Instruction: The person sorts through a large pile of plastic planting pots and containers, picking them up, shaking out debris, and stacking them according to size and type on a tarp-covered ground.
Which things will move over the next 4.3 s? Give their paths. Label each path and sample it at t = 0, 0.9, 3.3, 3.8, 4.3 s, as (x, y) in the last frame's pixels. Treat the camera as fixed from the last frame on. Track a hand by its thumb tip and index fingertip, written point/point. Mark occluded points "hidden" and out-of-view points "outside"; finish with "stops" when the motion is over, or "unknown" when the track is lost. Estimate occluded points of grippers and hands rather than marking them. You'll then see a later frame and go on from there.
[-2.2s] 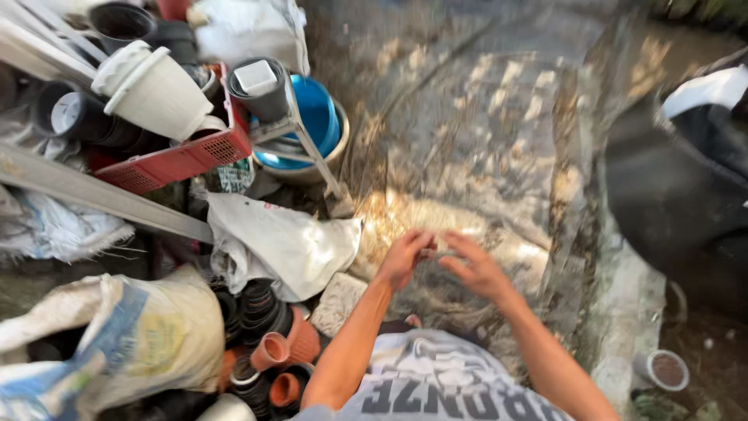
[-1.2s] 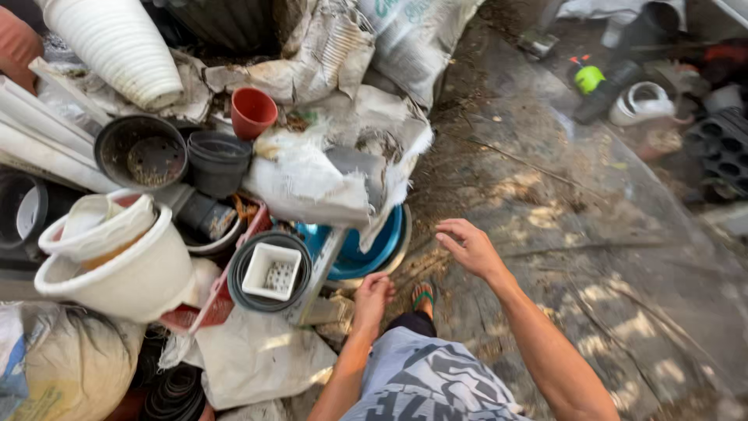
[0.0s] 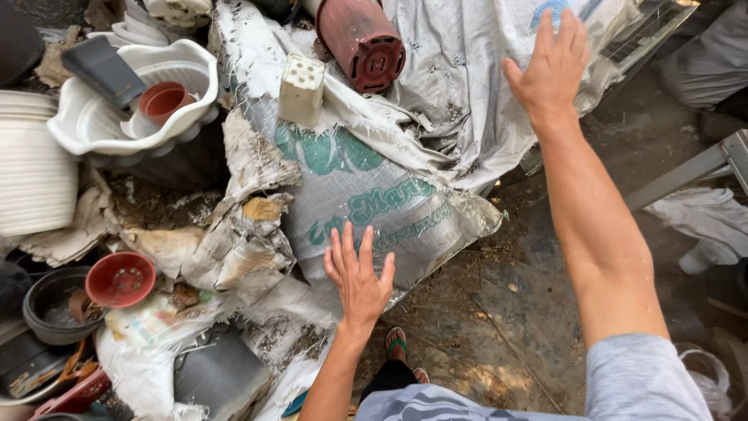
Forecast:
black plastic pot: hidden outside (251, 192) (245, 181) (221, 217)
white scalloped-rim pot: hidden outside hidden hidden (161, 113)
left hand: (392, 255)/(370, 227) (417, 187)/(384, 169) (242, 205)/(238, 201) (229, 198)/(232, 194) (192, 207)/(183, 199)
right hand: (510, 63)/(545, 18) outside unknown

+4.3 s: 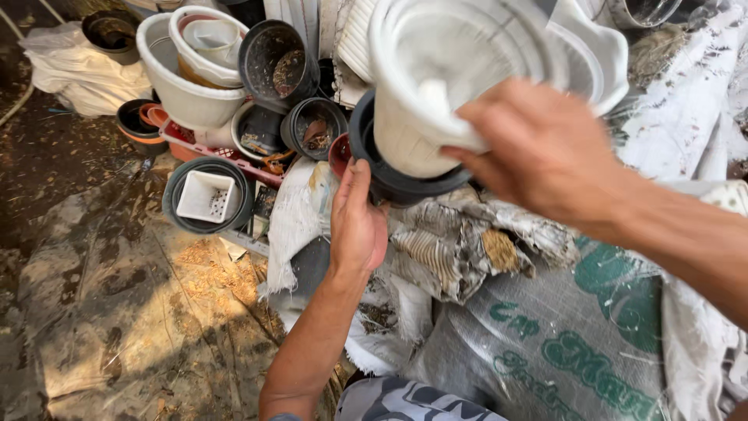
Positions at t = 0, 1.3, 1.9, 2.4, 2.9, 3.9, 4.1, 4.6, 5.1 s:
black plastic pot: (392, 164) hidden hidden (470, 254) outside hidden hidden (441, 386) (449, 390)
white scalloped-rim pot: (444, 99) hidden hidden outside outside (462, 385) (458, 401) outside outside
small nested white pots: (462, 53) hidden hidden hidden hidden (462, 385) (458, 400) outside outside
white ribbed pot: (354, 35) (446, 37) (390, 42) outside outside hidden hidden outside outside
stack of white plastic pots: hidden (512, 3) (451, 157) (373, 355) outside hidden hidden hidden hidden
left hand: (359, 166)/(372, 145) (428, 104)/(372, 67) (392, 95)/(317, 50) outside/(262, 333) outside/(357, 417) (422, 356)/(429, 361) (421, 367)/(428, 362) (429, 390)/(433, 376) outside/(442, 396)

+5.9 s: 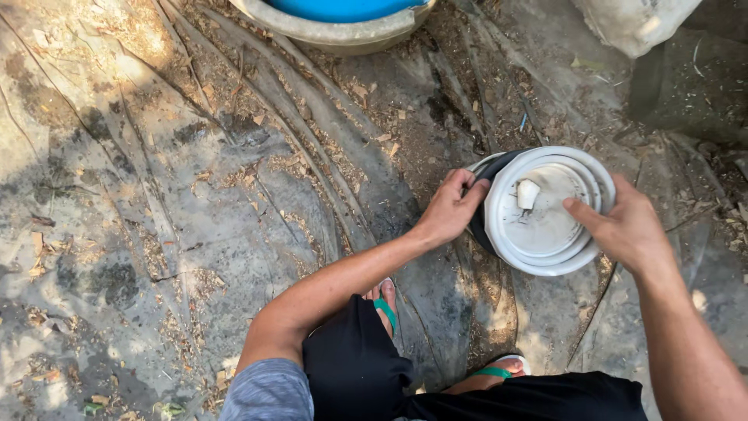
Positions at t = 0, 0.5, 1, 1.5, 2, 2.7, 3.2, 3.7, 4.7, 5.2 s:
black plastic pot: (485, 201) (494, 217) (503, 240) (502, 245) (502, 229) (513, 174) (539, 172) (570, 169) (609, 171) (609, 171)
white scalloped-rim pot: (549, 210) (547, 237) (552, 268) (551, 272) (554, 263) (581, 184) (582, 178) (745, 227) (609, 281) (614, 283)
small nested white pots: (549, 210) (553, 237) (557, 272) (556, 275) (557, 265) (581, 184) (582, 178) (595, 221) (614, 285) (643, 299)
white ribbed pot: (477, 187) (472, 195) (471, 208) (464, 205) (470, 200) hidden hidden hidden hidden (619, 215)
stack of white plastic pots: hidden (488, 193) (493, 212) (491, 209) (496, 201) hidden hidden hidden hidden hidden
blue tub nested in a beige basin: (333, 16) outside outside (302, 24) (295, 30) stops
left hand: (484, 182)/(477, 188) (307, 24)/(302, 41) (320, 59)/(313, 63) (183, 72)/(186, 77) (207, 88)/(186, 72) (536, 190)/(528, 155) (516, 155)/(514, 148) (539, 165)/(543, 131) (587, 266)/(576, 264) (622, 298)/(609, 294)
right hand: (572, 205)/(587, 184) (570, 217)/(577, 201) (573, 252)/(570, 238) (572, 252)/(573, 234) (577, 243)/(576, 227) (614, 195)/(617, 194) (646, 187)/(642, 186) outside (623, 278)/(640, 274) (610, 306)/(597, 296)

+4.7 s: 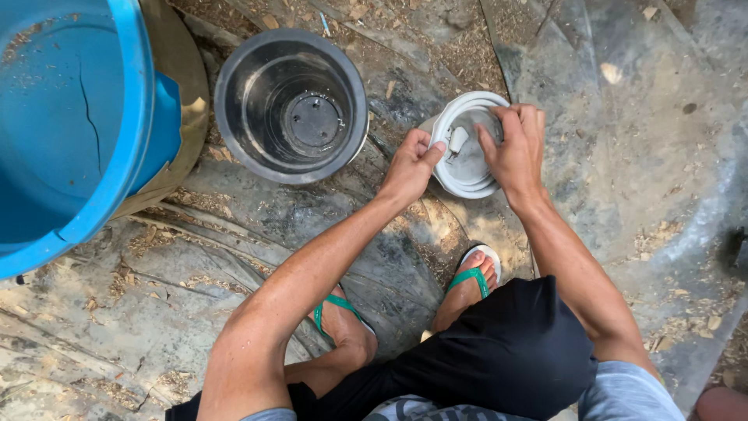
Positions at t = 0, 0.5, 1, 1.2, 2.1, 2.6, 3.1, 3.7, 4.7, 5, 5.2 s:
white scalloped-rim pot: (470, 144) (479, 141) (490, 176) (522, 166) (490, 146) (493, 116) (464, 121) (448, 155) (438, 164) (442, 146) (444, 154)
small nested white pots: (477, 144) (511, 136) hidden hidden hidden hidden hidden (473, 161) (471, 164) (472, 148) (479, 156)
left hand: (442, 146)/(437, 148) (494, 149)/(484, 152) (482, 162)/(457, 135) (464, 166)/(441, 118) (479, 131)/(462, 112) (460, 115)/(451, 93) (435, 127)/(414, 97) (392, 132)/(421, 128) (393, 134)/(420, 131) (394, 126)/(422, 124) (399, 126)/(427, 126)
right hand: (479, 132)/(491, 116) (484, 169)/(475, 162) (539, 173)/(518, 175) (578, 158)/(554, 154) (532, 129)/(520, 139) (546, 105)/(529, 118) (556, 121)/(536, 119) (492, 132)/(516, 111) (487, 197)/(481, 187) (481, 224)/(462, 186) (472, 223)/(457, 189)

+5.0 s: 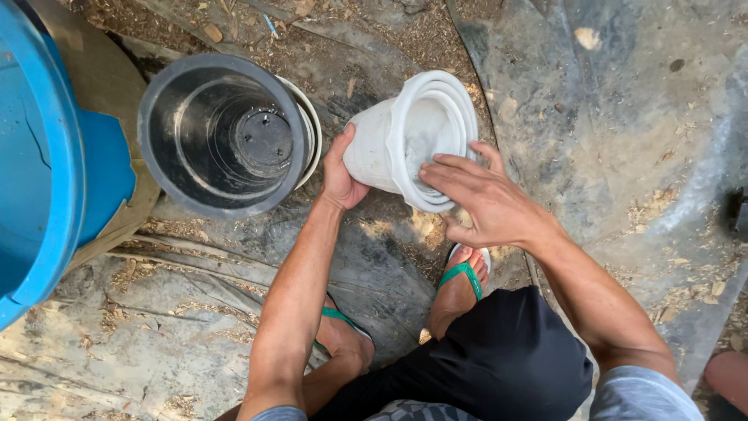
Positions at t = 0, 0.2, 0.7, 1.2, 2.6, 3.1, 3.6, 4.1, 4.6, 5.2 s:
white scalloped-rim pot: (404, 143) (408, 150) (410, 152) (410, 147) (415, 142) (425, 107) (416, 122) (396, 122) (439, 139) (517, 34)
small nested white pots: (435, 140) (444, 148) (442, 148) (455, 151) (467, 145) (463, 136) (458, 126) (494, 101) (601, 110) (562, 98)
left hand: (353, 127)/(383, 119) (357, 127)/(389, 121) (356, 129)/(388, 121) (357, 141)/(370, 97) (367, 136)/(374, 92) (368, 105)/(368, 49) (358, 90)/(390, 65) (336, 109)/(369, 95) (356, 116)/(397, 106) (361, 74)/(349, 22)
right hand: (454, 220)/(428, 183) (444, 219)/(424, 187) (435, 212)/(430, 191) (463, 139)/(492, 120) (460, 120)/(485, 92) (478, 68)/(505, 62) (481, 98)/(509, 96) (556, 93)/(560, 82) (636, 128)/(649, 127) (603, 63)/(559, 26)

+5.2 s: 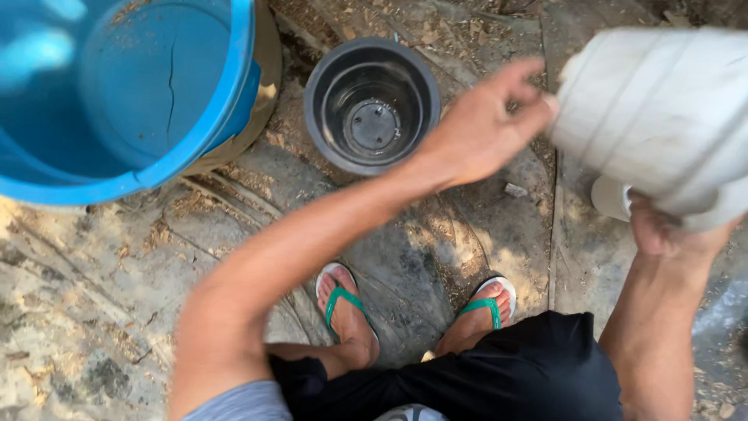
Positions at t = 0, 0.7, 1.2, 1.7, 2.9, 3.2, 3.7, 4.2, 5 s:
black plastic pot: (372, 108) (353, 69) (562, 123) (558, 153) stops
white scalloped-rim pot: (654, 117) (602, 78) (741, 111) (654, 77) (461, 53) stops
white ribbed pot: (397, 140) (397, 140) (397, 140) (397, 140) (401, 166) (395, 169) (401, 160) (369, 150) (372, 145)
stack of white plastic pots: hidden (375, 131) (375, 131) (375, 131) (409, 172) (420, 185) (443, 181) (690, 179) outside
left hand: (541, 100)/(532, 60) (297, 65)/(301, 66) (508, 132)/(496, 122) (447, 121)/(445, 104) (386, 161)/(386, 138) (410, 191)/(402, 149) (374, 149)/(374, 123) (348, 127)/(349, 128) (364, 130)/(365, 126)
right hand: (734, 161)/(699, 122) (633, 124)/(622, 111) outside/(737, 139) (662, 118)/(668, 100) (451, 161)/(450, 144) (460, 180)/(448, 158) (500, 186)/(501, 163) (714, 206)/(704, 185) outside

